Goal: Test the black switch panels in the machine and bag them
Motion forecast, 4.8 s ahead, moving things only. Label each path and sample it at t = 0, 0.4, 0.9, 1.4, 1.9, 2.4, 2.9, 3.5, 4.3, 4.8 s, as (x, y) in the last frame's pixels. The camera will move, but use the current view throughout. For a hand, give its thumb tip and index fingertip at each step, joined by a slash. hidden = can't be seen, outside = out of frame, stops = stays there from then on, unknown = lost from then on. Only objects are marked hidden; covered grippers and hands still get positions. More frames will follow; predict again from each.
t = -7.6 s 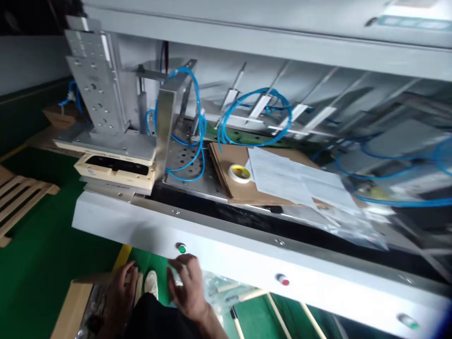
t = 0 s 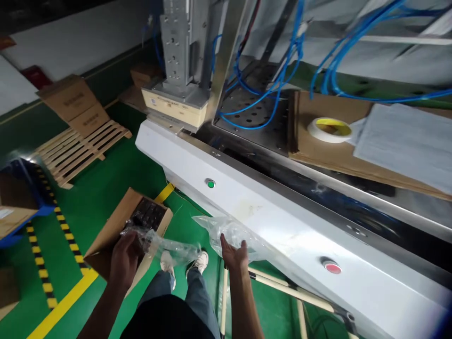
clear plastic bag: (164, 247) (195, 247) (240, 289) (236, 235) (218, 243) (222, 247) (217, 253) (208, 263) (202, 247) (201, 249)
left hand: (136, 232)/(134, 233) (165, 226)/(162, 228) (212, 237)/(203, 232) (238, 236)/(226, 222) (219, 224)/(208, 214) (211, 225)/(208, 224) (205, 229)/(201, 213) (209, 221)/(203, 224) (197, 204)/(195, 211) (195, 198)/(191, 205)
right hand: (237, 229)/(228, 228) (241, 243)/(223, 236) (245, 279)/(222, 252) (252, 227)/(245, 227) (237, 217)/(234, 225) (246, 234)/(228, 225) (256, 259)/(240, 241) (221, 242)/(226, 258) (219, 233)/(223, 211) (232, 239)/(220, 216)

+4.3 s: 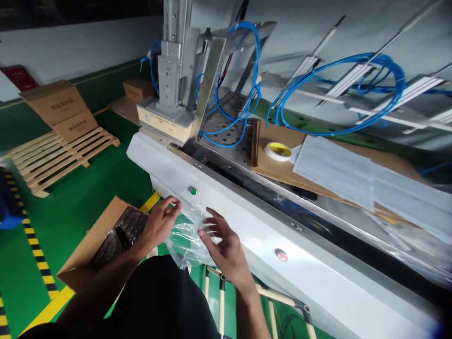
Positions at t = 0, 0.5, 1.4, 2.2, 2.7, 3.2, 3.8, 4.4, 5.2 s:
clear plastic bag: (185, 239) (184, 241) (186, 223) (187, 225) (185, 231) (197, 235) (197, 244) (205, 233) (206, 229)
left hand: (182, 204)/(180, 211) (181, 199)/(177, 206) (165, 185)/(163, 198) (160, 200)/(165, 194) (164, 189)/(162, 192) (171, 209)/(170, 189) (197, 213)/(185, 214) (191, 197)/(182, 203) (181, 184)/(171, 193)
right hand: (198, 226)/(202, 211) (208, 229)/(200, 215) (216, 223)/(207, 226) (222, 227)/(210, 229) (217, 238)/(209, 235) (228, 246)/(221, 243) (225, 238)/(226, 244) (250, 229)/(249, 238) (268, 227)/(245, 223)

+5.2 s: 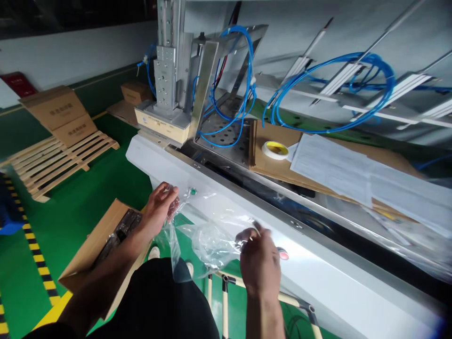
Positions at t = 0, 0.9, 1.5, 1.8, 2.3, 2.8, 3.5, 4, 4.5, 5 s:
clear plastic bag: (206, 229) (217, 222) (221, 229) (220, 234) (227, 251) (238, 263) (192, 239) (207, 238) (212, 241) (209, 259)
left hand: (180, 184)/(171, 193) (186, 218)/(174, 202) (201, 235)/(204, 239) (188, 219)/(189, 221) (192, 214)/(195, 225) (210, 217)/(205, 220) (213, 217)/(203, 214) (211, 209)/(205, 199) (220, 232)/(220, 225) (218, 231)/(220, 232)
right hand: (267, 225)/(245, 222) (253, 231)/(238, 237) (258, 232)/(243, 235) (261, 233)/(252, 240) (261, 252)/(249, 253) (278, 285)/(257, 270) (266, 250)/(275, 225) (221, 233)/(224, 230) (215, 236)/(212, 224) (209, 236)/(205, 228)

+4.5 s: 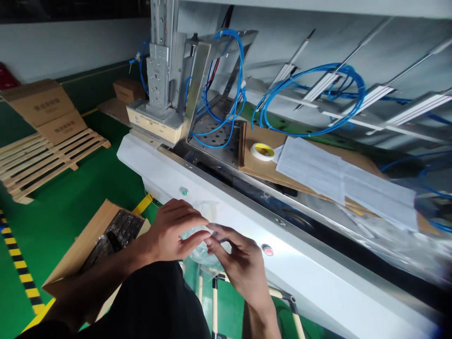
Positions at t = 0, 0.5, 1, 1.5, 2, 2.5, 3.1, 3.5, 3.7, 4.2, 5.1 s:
clear plastic bag: (201, 240) (199, 257) (197, 258) (199, 261) (198, 264) (213, 254) (221, 248) (219, 253) (222, 251) (209, 248) (212, 237)
left hand: (210, 231)/(210, 224) (208, 230)/(210, 230) (202, 224)/(205, 227) (198, 222)/(203, 226) (202, 226)/(203, 229) (195, 220)/(197, 198) (194, 220)/(191, 208) (193, 217)/(192, 218) (190, 218)/(187, 201) (189, 193)/(186, 206) (193, 212)/(190, 203)
right hand: (204, 235)/(202, 223) (199, 235)/(195, 227) (202, 233)/(200, 225) (200, 231)/(196, 223) (198, 231)/(196, 224) (230, 237)/(219, 233) (253, 230)/(242, 223) (249, 229)/(238, 226) (255, 229)/(245, 226) (251, 230)/(239, 229) (251, 228)/(240, 224)

